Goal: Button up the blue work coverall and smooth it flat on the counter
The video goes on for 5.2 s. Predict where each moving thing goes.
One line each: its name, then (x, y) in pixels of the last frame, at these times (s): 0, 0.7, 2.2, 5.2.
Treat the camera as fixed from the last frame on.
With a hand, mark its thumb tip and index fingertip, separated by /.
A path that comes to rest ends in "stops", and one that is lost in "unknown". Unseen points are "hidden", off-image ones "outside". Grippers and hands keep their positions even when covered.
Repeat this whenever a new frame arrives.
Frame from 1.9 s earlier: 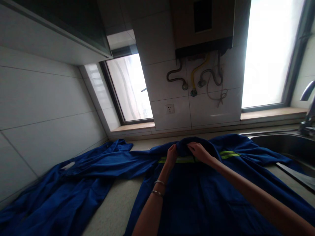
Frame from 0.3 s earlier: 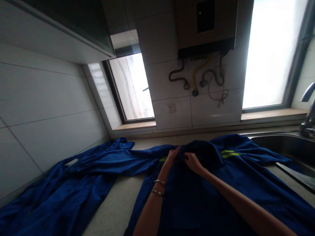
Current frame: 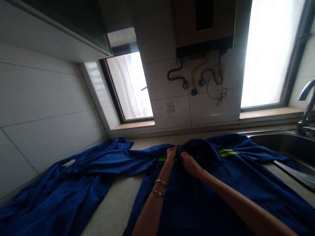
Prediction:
blue work coverall with yellow reflective stripes: (198, 186) (197, 186) (196, 185) (197, 177)
left hand: (179, 145)/(177, 152) (179, 148)/(178, 152) (182, 152)/(179, 155) (180, 124)/(180, 126)
right hand: (183, 158)/(180, 159) (188, 140)/(189, 147) (191, 134)/(192, 140) (206, 127)/(206, 128)

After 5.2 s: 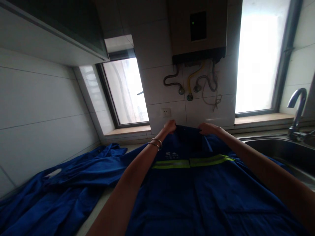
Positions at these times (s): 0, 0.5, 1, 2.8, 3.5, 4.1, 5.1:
right hand: (202, 133)/(201, 134) (196, 135)/(199, 137) unknown

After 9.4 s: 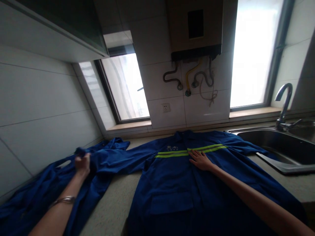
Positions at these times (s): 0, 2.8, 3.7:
right hand: (190, 160)/(189, 152) (197, 134)/(195, 134) unknown

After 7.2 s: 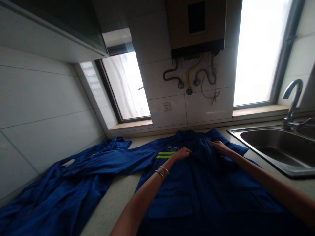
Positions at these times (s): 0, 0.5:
left hand: (189, 154)/(193, 155) (186, 145)/(179, 126)
right hand: (208, 142)/(211, 145) (199, 143)/(195, 138)

